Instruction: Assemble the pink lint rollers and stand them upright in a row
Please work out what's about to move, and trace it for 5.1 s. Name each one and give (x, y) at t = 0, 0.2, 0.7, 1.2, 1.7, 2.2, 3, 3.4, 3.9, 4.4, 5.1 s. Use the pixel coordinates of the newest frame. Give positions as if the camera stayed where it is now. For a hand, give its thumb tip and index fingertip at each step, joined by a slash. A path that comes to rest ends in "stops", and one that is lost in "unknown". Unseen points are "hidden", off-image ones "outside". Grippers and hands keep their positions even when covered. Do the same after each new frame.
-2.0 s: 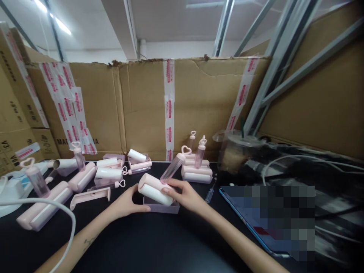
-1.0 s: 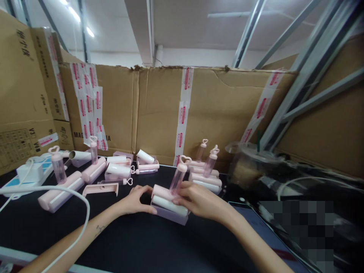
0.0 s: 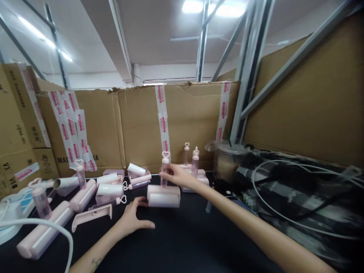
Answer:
pink lint roller with heart handle: (164, 191) (168, 170) stops
translucent purple roller cover: (164, 202) (168, 176) (165, 175) stops
pink roller frame: (140, 178) (140, 178) (140, 178) (135, 180) (142, 180) (150, 191) (163, 209) (175, 187) (169, 205) (168, 209) (166, 210)
clear handle with heart loop: (139, 184) (139, 184) (139, 184) (134, 186) (140, 186) (147, 198) (161, 227) (146, 206) (153, 212) (154, 215) (149, 222)
white adhesive roll: (136, 169) (136, 169) (136, 169) (136, 169) (135, 169) (142, 181) (159, 189) stops
translucent purple roller cover: (134, 175) (134, 175) (134, 175) (134, 175) (132, 175) (138, 187) (157, 197) (170, 199) stops
left hand: (152, 224)/(145, 199) (152, 221)/(146, 201) (149, 220)/(149, 204) (152, 224)/(153, 219) (152, 224)/(154, 220) (147, 209)/(148, 197) (149, 231)/(159, 221) (146, 215)/(147, 203) (155, 217)/(157, 213) (157, 220)/(159, 220) (157, 215)/(155, 218)
right hand: (160, 174)/(161, 174) (164, 159)/(164, 157) (148, 178)/(146, 170) (139, 183)/(139, 178) (139, 174)/(139, 169) (148, 190)/(148, 188) (168, 208)/(165, 207) (174, 187)/(167, 180) (168, 192)/(160, 195) (164, 202)/(156, 201) (168, 195)/(159, 191)

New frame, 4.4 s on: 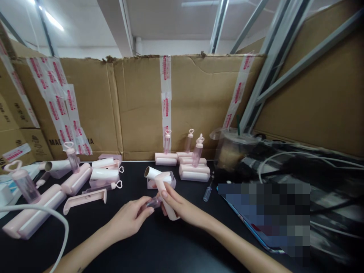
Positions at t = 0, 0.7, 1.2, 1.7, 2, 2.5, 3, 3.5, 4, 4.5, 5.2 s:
pink roller frame: (167, 199) (164, 201) (148, 208) (158, 211) (161, 219) stops
clear handle with heart loop: (150, 204) (144, 212) (123, 226) (137, 236) (136, 241) stops
white adhesive roll: (155, 174) (155, 174) (166, 180) (169, 177) (144, 197) (138, 201) (144, 206) (143, 210) (141, 216) (133, 188) (141, 190)
round pink end cap: hidden hidden hidden hidden hidden hidden (151, 196) (150, 205) (150, 217) (121, 175) hidden
round pink end cap: hidden hidden hidden hidden hidden (179, 196) (179, 196) (179, 196) (179, 196) (178, 192) (160, 180)
left hand: (153, 208)/(155, 207) (153, 204)/(151, 205) (140, 209)/(132, 213) (151, 211)/(145, 204) (144, 191)/(144, 179) (142, 187)/(142, 185) (154, 210)/(150, 196) (153, 210)/(148, 204) (150, 216)/(147, 210) (121, 172)/(128, 169) (135, 183)/(138, 181)
right hand: (162, 191)/(153, 189) (167, 184)/(157, 178) (185, 191)/(180, 190) (166, 184)/(167, 173) (154, 197)/(152, 174) (164, 186)/(162, 187) (151, 182)/(145, 189) (150, 195)/(145, 198) (147, 202)/(144, 204) (179, 189)/(174, 188) (159, 195)/(158, 171)

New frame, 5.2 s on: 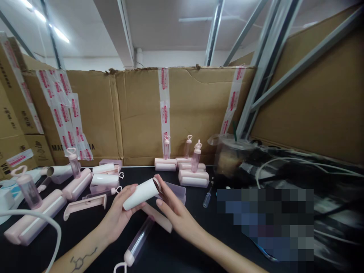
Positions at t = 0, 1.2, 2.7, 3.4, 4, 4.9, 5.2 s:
pink roller frame: (158, 217) (158, 217) (154, 212) (156, 212) (148, 217) (151, 220) (154, 222)
clear handle with heart loop: (139, 240) (139, 240) (139, 240) (148, 241) (142, 247) (148, 249) (150, 247)
white adhesive roll: (140, 195) (161, 186) (160, 186) (158, 193) (150, 202) (149, 206) (151, 207)
round pink end cap: hidden (145, 186) (145, 175) hidden hidden hidden hidden
round pink end cap: (158, 185) (178, 186) hidden (176, 193) (168, 204) stops
left hand: (135, 188)/(138, 186) (142, 197)/(144, 194) (131, 184)/(138, 177) (147, 212)/(141, 192) (140, 192)/(143, 194) (143, 198)/(140, 200) (144, 197)/(143, 199)
right hand: (158, 199)/(157, 176) (167, 187)/(167, 178) (170, 185)/(162, 186) (163, 194)/(164, 187) (158, 209)/(155, 190) (161, 192)/(163, 204) (161, 192)/(163, 205)

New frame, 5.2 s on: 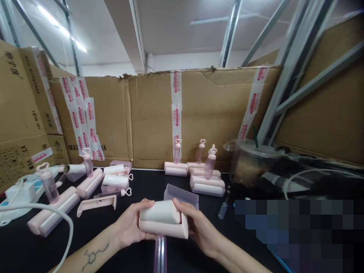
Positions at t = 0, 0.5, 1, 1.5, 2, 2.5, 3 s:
pink roller frame: (163, 228) (163, 228) (159, 229) (157, 219) (174, 187) (171, 210) (171, 209)
clear handle with heart loop: (160, 255) (162, 253) (154, 255) (175, 254) (197, 179) (179, 189) (172, 189)
white adhesive roll: (160, 212) (159, 212) (159, 214) (158, 203) (169, 197) (172, 222) (171, 221)
translucent purple roller cover: (182, 196) (182, 196) (182, 196) (182, 196) (182, 196) (174, 230) (170, 228)
left hand: (153, 202)/(152, 204) (153, 201)/(161, 209) (152, 205)/(148, 204) (145, 189)/(161, 195) (157, 220)/(151, 191) (161, 232)/(158, 207) (162, 231)/(152, 192)
right hand: (172, 198)/(174, 211) (172, 196)/(170, 210) (173, 205)/(175, 213) (176, 215)/(159, 207) (176, 191)/(171, 187) (174, 210)/(172, 211) (170, 192)/(170, 187)

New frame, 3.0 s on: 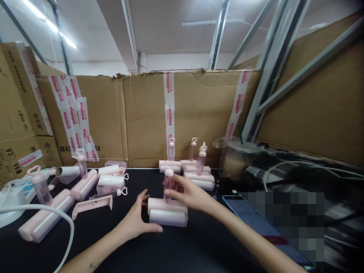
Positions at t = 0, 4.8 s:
pink roller frame: (167, 205) (171, 169)
clear handle with heart loop: (168, 186) (172, 156)
white adhesive roll: (168, 216) (171, 174)
translucent purple roller cover: (168, 221) (171, 177)
left hand: (159, 226)/(149, 190) (153, 198)/(156, 203)

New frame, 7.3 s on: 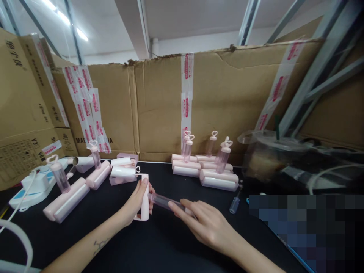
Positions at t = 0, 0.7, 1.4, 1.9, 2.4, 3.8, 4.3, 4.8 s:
pink roller frame: (144, 197) (144, 203) (144, 200) (138, 180) (143, 189) (167, 230) stops
clear handle with heart loop: (169, 204) (169, 208) (165, 210) (160, 200) hidden (154, 218) stops
white adhesive roll: (123, 174) (123, 174) (123, 174) (123, 174) (121, 174) (157, 199) (160, 194) (160, 196)
translucent purple roller cover: (121, 180) (121, 180) (121, 180) (121, 180) (117, 183) (193, 202) stops
round pink end cap: hidden hidden hidden hidden hidden (181, 197) (179, 186) (171, 191)
left hand: (147, 177)/(152, 188) (147, 180)/(153, 196) (151, 185)/(155, 197) (151, 191)/(158, 180) (147, 198)/(148, 198) (162, 205)/(158, 184) (161, 207)/(160, 186) (160, 208)/(158, 180)
right hand: (188, 213)/(171, 203) (187, 219)/(173, 210) (180, 220)/(169, 204) (173, 198)/(167, 201) (134, 182)/(129, 180) (183, 193)/(180, 193) (180, 180)/(180, 181) (175, 189)/(172, 184)

